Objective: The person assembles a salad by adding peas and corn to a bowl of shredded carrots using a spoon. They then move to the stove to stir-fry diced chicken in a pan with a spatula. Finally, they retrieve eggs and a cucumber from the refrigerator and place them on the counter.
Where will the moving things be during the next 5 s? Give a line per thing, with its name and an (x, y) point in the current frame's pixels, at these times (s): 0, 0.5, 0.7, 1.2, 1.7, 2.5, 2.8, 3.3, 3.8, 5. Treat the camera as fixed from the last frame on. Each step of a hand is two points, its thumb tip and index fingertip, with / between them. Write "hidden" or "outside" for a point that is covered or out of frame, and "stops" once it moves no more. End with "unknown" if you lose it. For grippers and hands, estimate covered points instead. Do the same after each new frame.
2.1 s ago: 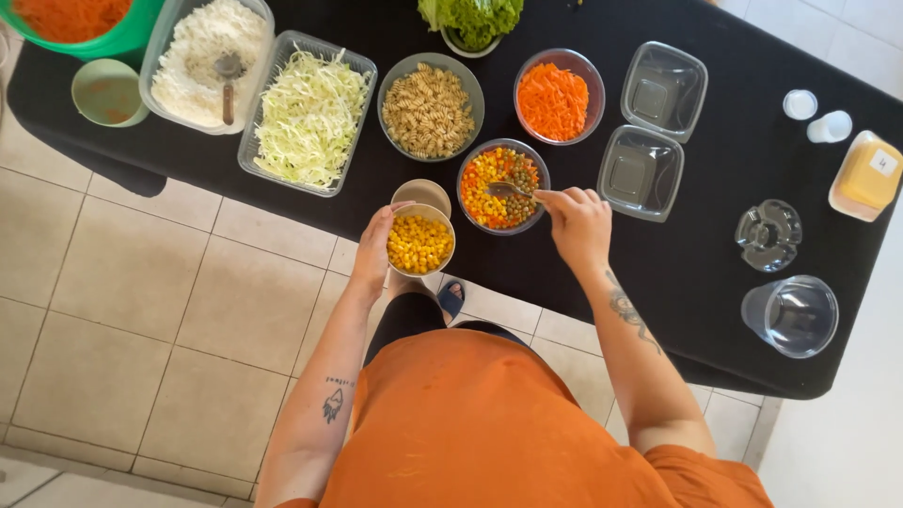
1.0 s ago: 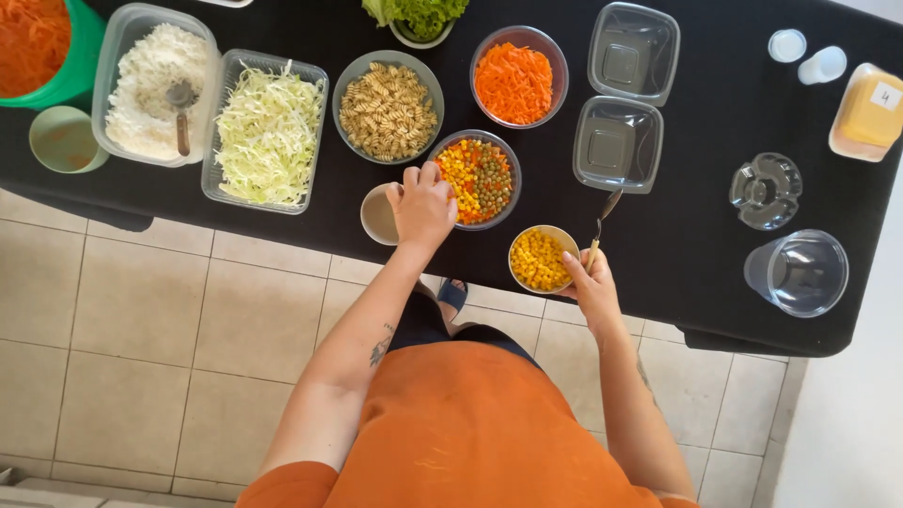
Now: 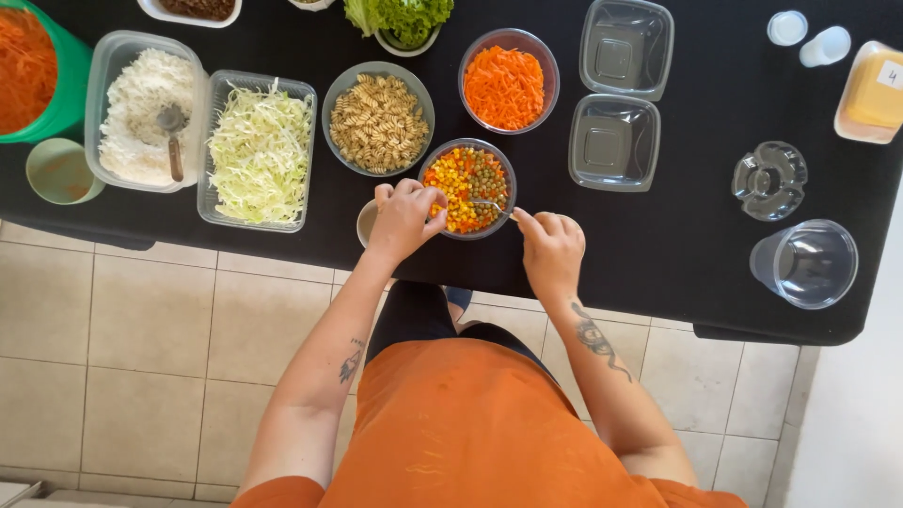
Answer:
metal spoon with cream handle: (505, 212) (503, 224) (504, 227) (494, 223) (609, 220) (606, 252) (584, 239) (601, 255) (485, 204) (616, 237)
left hand: (446, 213)/(440, 206) (450, 215)/(447, 206) (441, 205)/(440, 198) (463, 234)/(460, 230) (446, 200)/(446, 188) (528, 246)/(534, 238) (522, 283)/(528, 264) (522, 278)/(524, 260) (447, 270)/(446, 262) (506, 227)/(504, 226)
right hand: (527, 225)/(518, 215) (527, 238)/(515, 229) (524, 236)/(512, 229) (512, 225)/(511, 224) (619, 237)/(609, 240) (614, 269)/(613, 254) (598, 251)/(591, 240) (608, 263)/(607, 253) (506, 218)/(500, 207) (591, 252)/(602, 262)

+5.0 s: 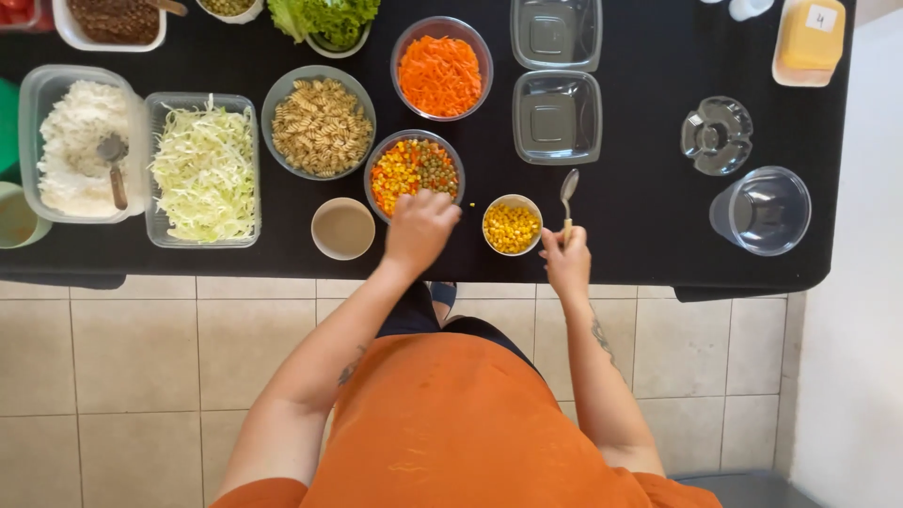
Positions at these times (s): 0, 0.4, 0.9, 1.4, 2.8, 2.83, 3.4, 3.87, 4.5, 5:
small paper cup of corn: (512, 226) (512, 225) (521, 222) (284, 111) (237, 62) stops
metal spoon with cream handle: (567, 212) (565, 209) (570, 179) (346, 75) (527, 210) stops
left hand: (455, 216)/(453, 215) (468, 254)/(466, 246) (387, 312)/(383, 301) (227, 104)/(240, 84) (337, 367)/(339, 374) (350, 379)/(358, 386) (385, 444)/(389, 436) outside outside (363, 436)/(371, 430)
right hand: (545, 230)/(557, 238) (544, 230)/(553, 235) (556, 219)/(563, 216) (325, 97)/(333, 93) (535, 240)/(543, 214) (537, 242)/(543, 216) (465, 375)/(456, 371) (434, 489)/(428, 485) (422, 506)/(419, 500) (411, 365)/(405, 357)

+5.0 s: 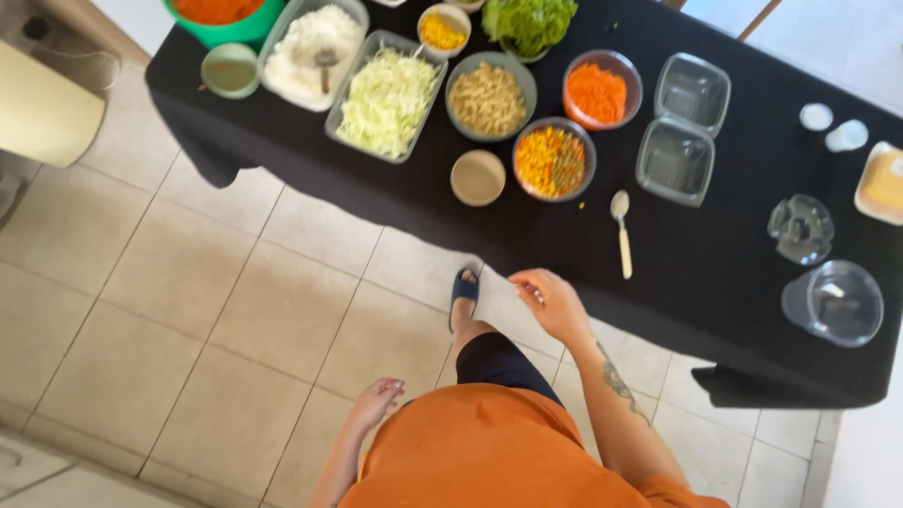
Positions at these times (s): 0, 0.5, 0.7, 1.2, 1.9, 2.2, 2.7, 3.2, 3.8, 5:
left hand: (397, 384)/(402, 387) (404, 244)/(407, 257) (405, 234)/(401, 242) (403, 235)/(399, 239) (424, 260)/(421, 273) (432, 276)/(427, 279) (419, 302)/(415, 305) (399, 302)/(396, 306) (374, 342)/(382, 353) (11, 402)/(42, 397)
right hand: (517, 288)/(511, 283) (572, 61)/(563, 105) (666, 23)/(616, 108) (590, 26)/(564, 94) (793, 146)/(775, 192) (624, 187)/(621, 187) (589, 185)/(595, 170) (535, 199)/(540, 191) (566, 203)/(558, 196) outside

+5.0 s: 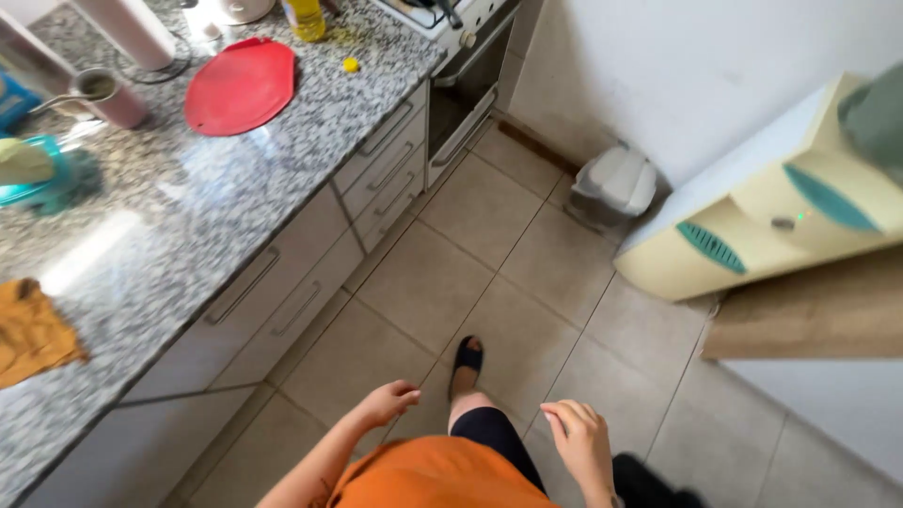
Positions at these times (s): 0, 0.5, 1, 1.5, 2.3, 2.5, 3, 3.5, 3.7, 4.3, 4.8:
small black frying pan with diced chicken: (427, 4) (427, 4) (427, 4) (427, 4) outside outside outside (431, 16) (416, 12) (410, 3) outside
left hand: (415, 396)/(413, 395) (450, 166)/(456, 175) (470, 84)/(480, 74) (452, 92)/(466, 91) (463, 9)/(468, 23) (468, 3)/(472, 18) outside/(473, 13) (480, 16)/(482, 32) (472, 22)/(474, 38) (465, 8)/(467, 24) (474, 2)/(477, 15)
right hand: (550, 413)/(543, 412) (542, 82)/(536, 78) outside outside outside outside outside outside outside outside outside

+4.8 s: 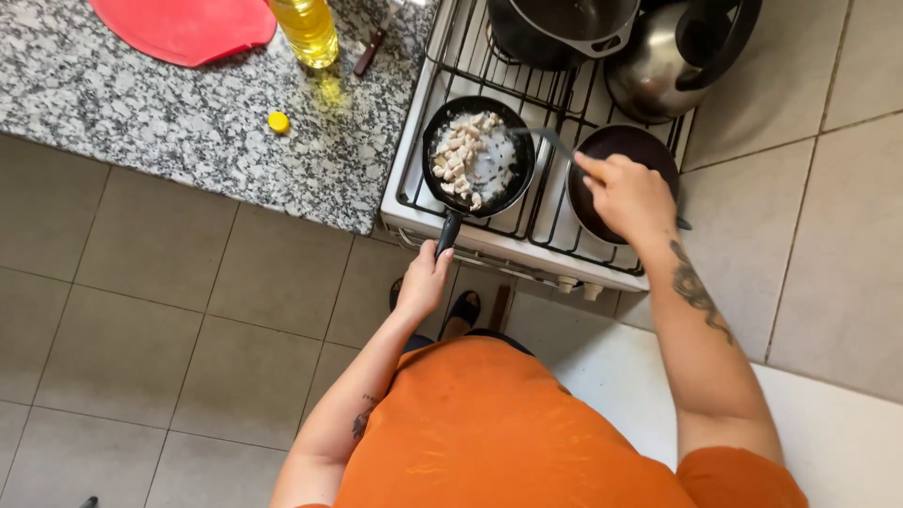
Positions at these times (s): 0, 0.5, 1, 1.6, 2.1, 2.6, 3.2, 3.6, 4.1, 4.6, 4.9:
small black frying pan with diced chicken: (478, 155) (481, 155) (485, 150) (476, 172) (485, 165) (484, 159) (480, 160) (476, 178) (479, 163) (474, 186) (474, 174)
gray slotted spatula: (569, 154) (523, 160) (524, 215) (567, 181) (533, 151) (541, 164) (592, 164) (562, 199) (550, 225) (571, 209) (546, 190)
left hand: (448, 253)/(447, 259) (457, 256)/(455, 262) (484, 253)/(482, 257) (452, 259)/(450, 260) (445, 255)/(443, 256) (444, 255)/(443, 258) (447, 269)/(445, 271) (446, 271)/(444, 271) (453, 266)/(456, 269) (444, 273)/(442, 274) (445, 271)/(445, 273)
right hand: (587, 182)/(575, 163) (550, 190)/(534, 160) (551, 253)/(532, 216) (585, 218)/(574, 188) (550, 179)/(538, 159) (558, 183)/(545, 166) (610, 211)/(595, 185) (578, 225)/(567, 203) (571, 247)/(559, 231) (589, 229)/(570, 207) (559, 212)/(546, 197)

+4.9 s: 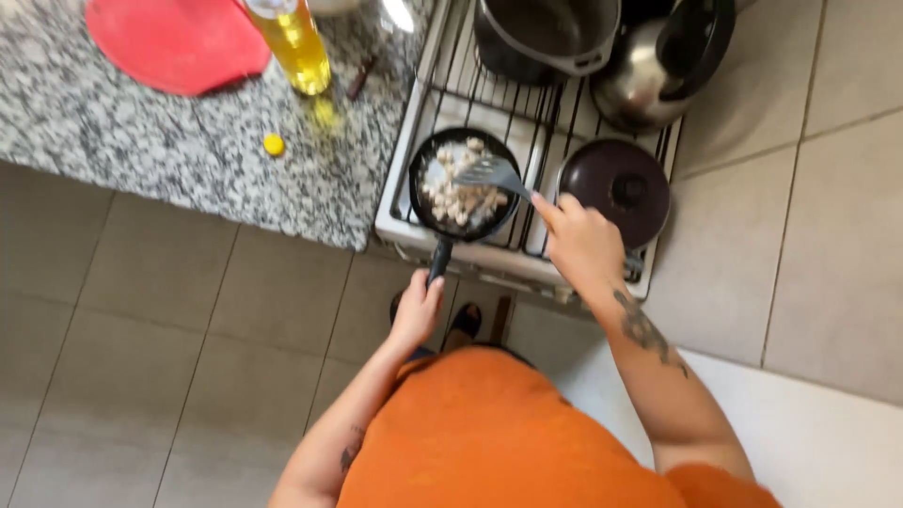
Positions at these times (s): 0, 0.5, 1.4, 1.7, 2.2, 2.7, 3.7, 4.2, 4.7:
gray slotted spatula: (532, 196) (546, 209) (544, 172) (554, 184) (620, 197) (592, 182) hidden hidden hidden
left hand: (439, 280)/(439, 282) (440, 281)/(441, 284) (441, 286)/(439, 284) (441, 268)/(446, 268) (436, 270)/(450, 274) (421, 294)/(440, 302) unknown
right hand: (547, 217)/(534, 203) (572, 232)/(557, 215) (557, 206)/(548, 185) (567, 220)/(558, 194) (642, 217)/(636, 195) (609, 191)/(610, 164) (51, 301)/(27, 299) outside outside

